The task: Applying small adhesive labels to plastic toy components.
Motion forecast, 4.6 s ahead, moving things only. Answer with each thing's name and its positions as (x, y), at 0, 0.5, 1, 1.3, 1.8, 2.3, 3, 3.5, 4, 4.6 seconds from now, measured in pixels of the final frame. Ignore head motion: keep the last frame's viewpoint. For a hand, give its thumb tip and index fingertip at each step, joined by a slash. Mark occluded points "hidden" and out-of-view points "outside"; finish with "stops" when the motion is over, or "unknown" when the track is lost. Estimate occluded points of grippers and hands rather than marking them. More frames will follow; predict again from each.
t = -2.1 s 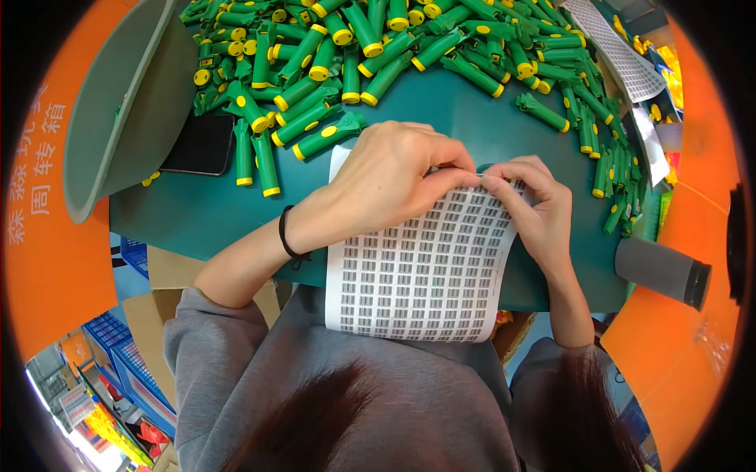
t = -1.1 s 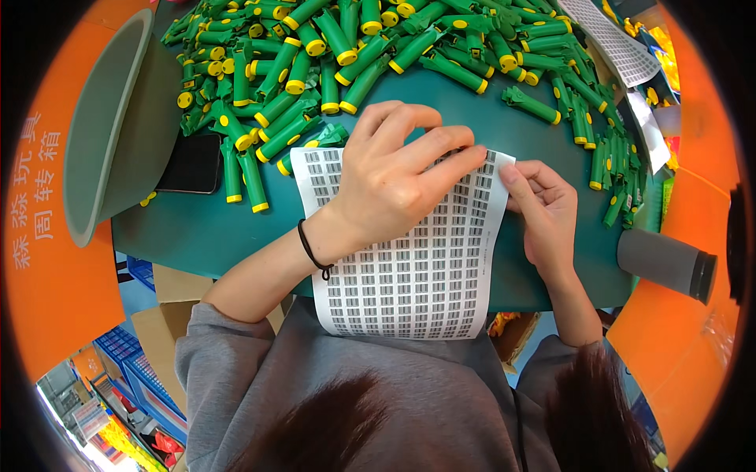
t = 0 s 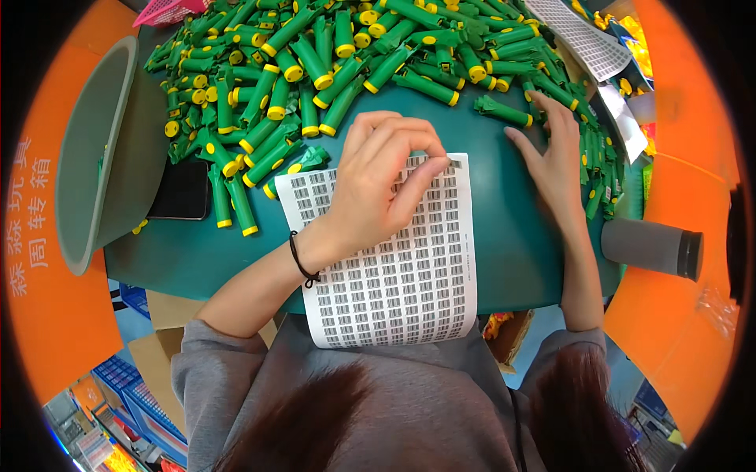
green toy tube with yellow cap: (503, 111) (427, 176) (425, 181) (425, 183) (392, 154) hidden hidden hidden hidden hidden
green toy tube with yellow cap: hidden hidden hidden hidden hidden hidden hidden (486, 65) (423, 170) (422, 173)
small barcode sticker: (452, 164) (450, 181) (446, 184) (448, 183) hidden hidden hidden hidden hidden hidden
small barcode sticker: hidden hidden hidden hidden hidden hidden (441, 172) (422, 153) (439, 173) (442, 174)
left hand: (437, 165)/(437, 154) (430, 176)/(429, 164) (427, 180)/(424, 167) (435, 188)/(428, 163) (382, 140)/(392, 141) (386, 172)/(397, 147) (431, 182)/(432, 171) (404, 156)/(397, 146) (420, 171)/(416, 160) (420, 171)/(416, 160)
right hand: (524, 123)/(530, 104) (453, 199)/(454, 152) (449, 205)/(447, 160) (449, 206)/(448, 163) (445, 195)/(457, 135) (459, 163)/(448, 165) (460, 163)/(445, 167) (496, 89)/(506, 70) (457, 192)/(461, 152) (452, 196)/(456, 156)

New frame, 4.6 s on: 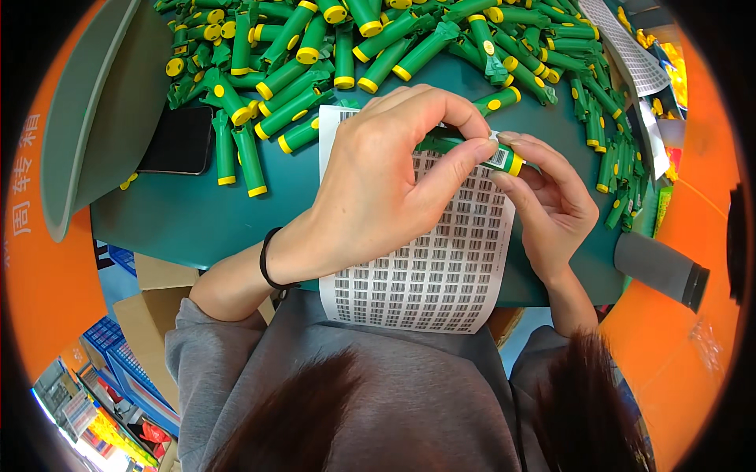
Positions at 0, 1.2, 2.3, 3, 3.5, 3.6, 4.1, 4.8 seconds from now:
green toy tube with yellow cap: (495, 101) (495, 101) (495, 144) (457, 158) (452, 160) (451, 161) (452, 165) (407, 62)
small barcode sticker: hidden hidden (486, 122) (485, 171) (480, 164) (480, 165) (478, 166) hidden
left hand: (472, 149)/(470, 136) (445, 159)/(472, 144) (462, 144)/(473, 90) (469, 158)/(471, 150) (467, 154)/(465, 144) (466, 154)/(465, 144) (466, 156)/(463, 144) (345, 60)/(359, 59)
right hand: (496, 182)/(510, 140) (505, 149)/(494, 149) (528, 146)/(515, 127) (484, 186)/(494, 136) (484, 185)/(490, 139) (483, 186)/(490, 140) (481, 189)/(489, 141) (494, 161)/(505, 112)

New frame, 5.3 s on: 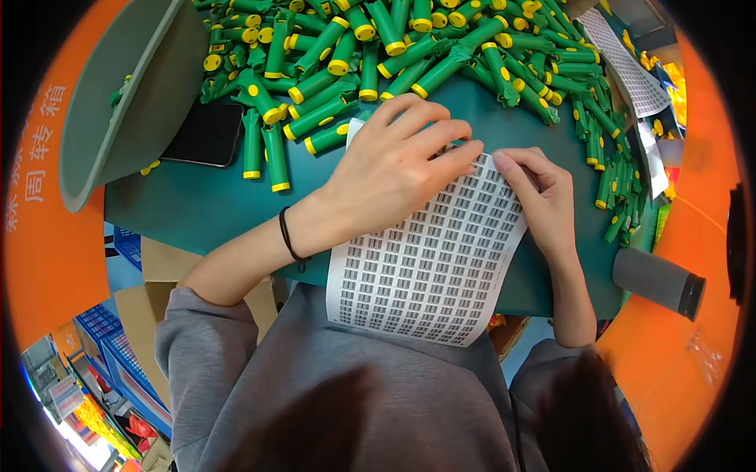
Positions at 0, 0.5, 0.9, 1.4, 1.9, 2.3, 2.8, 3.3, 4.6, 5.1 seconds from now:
white barcode label sheet: (421, 245) (424, 236) (424, 236) (424, 236) (424, 236) (424, 236) (424, 236) (424, 236) (437, 236) (447, 231)
green toy tube with yellow cap: hidden hidden (518, 96) (478, 145) (456, 166) (454, 170) (454, 172) (459, 184) hidden hidden
small barcode sticker: hidden (479, 160) (460, 141) (469, 135) (482, 173) (480, 174) (478, 176) (478, 189) hidden hidden
small barcode sticker: hidden hidden hidden hidden hidden hidden hidden hidden (471, 151) (473, 131)
left hand: (451, 165)/(473, 145) (462, 157)/(467, 146) (450, 145)/(432, 63) (453, 138)/(426, 57) (465, 167)/(466, 157) unknown
right hand: (498, 164)/(493, 158) (524, 127)/(512, 108) (511, 122)/(501, 88) (501, 179)/(514, 132) (483, 194)/(492, 152) (481, 197)/(487, 156) (481, 201)/(487, 159) (483, 207)/(486, 166) (492, 160)/(489, 152) (531, 99)/(535, 79)

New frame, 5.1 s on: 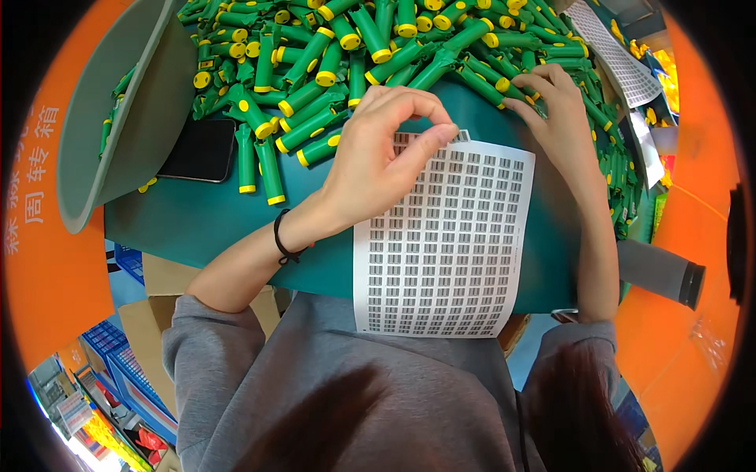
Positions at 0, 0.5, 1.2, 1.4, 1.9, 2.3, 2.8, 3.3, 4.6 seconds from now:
green toy tube with yellow cap: (520, 98) (482, 173) (462, 168) (461, 170) (461, 177) (83, 72) hidden hidden hidden
small barcode sticker: (461, 135) (493, 152) (487, 171) (483, 172) hidden hidden hidden hidden hidden
small barcode sticker: hidden hidden hidden hidden hidden hidden hidden (444, 152) (484, 179)
left hand: (445, 138)/(439, 128) (469, 145)/(470, 136) (460, 165)/(461, 154) (457, 165)/(458, 155) (482, 162)/(468, 177) (114, 61)/(115, 43) (435, 164)/(438, 146) (431, 155)/(431, 146) (459, 171)/(459, 159)
right hand: (518, 97)/(521, 76) (506, 179)/(514, 131) (487, 192)/(502, 148) (484, 193)/(499, 149) (485, 200)/(496, 153) (474, 152)/(477, 124) (479, 157)/(479, 152) (476, 158)/(476, 152) (479, 200)/(489, 156)

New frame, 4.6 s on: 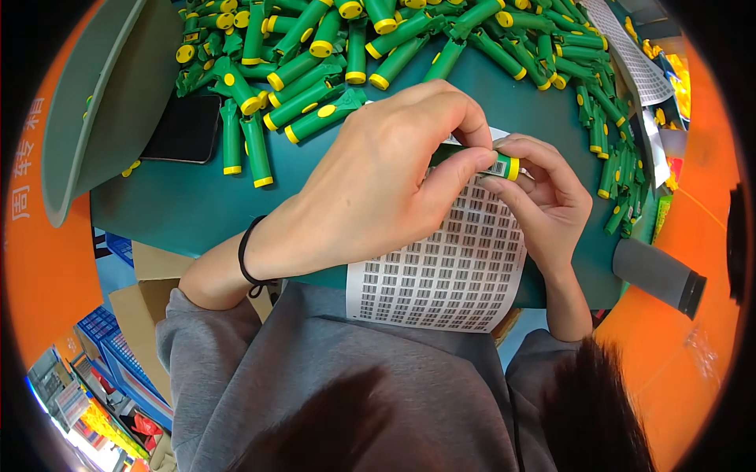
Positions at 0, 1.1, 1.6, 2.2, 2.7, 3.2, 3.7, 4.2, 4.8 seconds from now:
green toy tube with yellow cap: (472, 160) (453, 167) hidden hidden hidden hidden hidden hidden hidden
green toy tube with yellow cap: (443, 63) (443, 63) (443, 63) (443, 63) (443, 63) (478, 107) (484, 166) (484, 172) (478, 210)
small barcode sticker: (497, 168) (480, 173) hidden hidden hidden hidden hidden hidden hidden
small barcode sticker: hidden hidden hidden hidden (438, 135) (410, 82) (512, 173) (506, 178) (502, 210)
left hand: (470, 157)/(471, 144) (472, 147)/(460, 160) (410, 129)/(422, 110) (422, 138)/(425, 126) (426, 136)/(426, 125) (394, 93)/(383, 79) (487, 170)/(487, 156) (486, 175)/(483, 157) (499, 210)/(492, 217)
right hand: (488, 189)/(502, 142) (475, 186)/(493, 127) (482, 140)/(481, 132) (479, 140)/(478, 132) (482, 131)/(476, 113) (495, 128)/(501, 89) (501, 189)/(522, 146) (498, 194)/(515, 155) (593, 122)/(461, 55)

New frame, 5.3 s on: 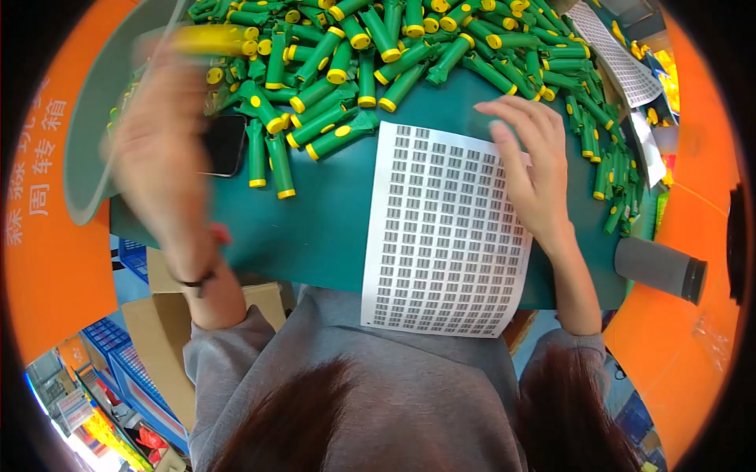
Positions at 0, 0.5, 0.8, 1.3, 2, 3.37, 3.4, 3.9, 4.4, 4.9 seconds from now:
white barcode label sheet: (449, 230) (440, 233) (444, 232) (445, 234) (445, 234) (437, 240) (438, 241) (454, 228) stops
green toy tube with yellow cap: (490, 74) (490, 74) (490, 74) (485, 106) (461, 160) hidden hidden hidden hidden hidden
green toy tube with yellow cap: (516, 78) (516, 78) (516, 78) (516, 78) (516, 78) (516, 78) (516, 78) (516, 78) (493, 84) (484, 155)
small barcode sticker: hidden hidden (422, 145) (442, 135) (485, 163) hidden hidden hidden hidden hidden
small barcode sticker: hidden hidden hidden hidden hidden (408, 145) (409, 146) (403, 137) (466, 137) (488, 143)
left hand: (167, 87)/(191, 77) (405, 152)/(417, 132) (406, 146)/(412, 137) (426, 135)/(424, 122) (467, 160)/(465, 148) (395, 144)/(401, 122) (398, 149)/(402, 130) (395, 144)/(396, 132) (442, 137)/(443, 119) (475, 145)/(475, 134)
right hand: (499, 127)/(480, 103) (469, 148)/(469, 143) (466, 142)/(467, 137) (504, 124)/(506, 98) (485, 183)/(491, 140) (472, 157)/(472, 149) (473, 158)/(472, 150) (511, 98)/(518, 85) (506, 115)/(513, 89) (498, 180)/(512, 142)

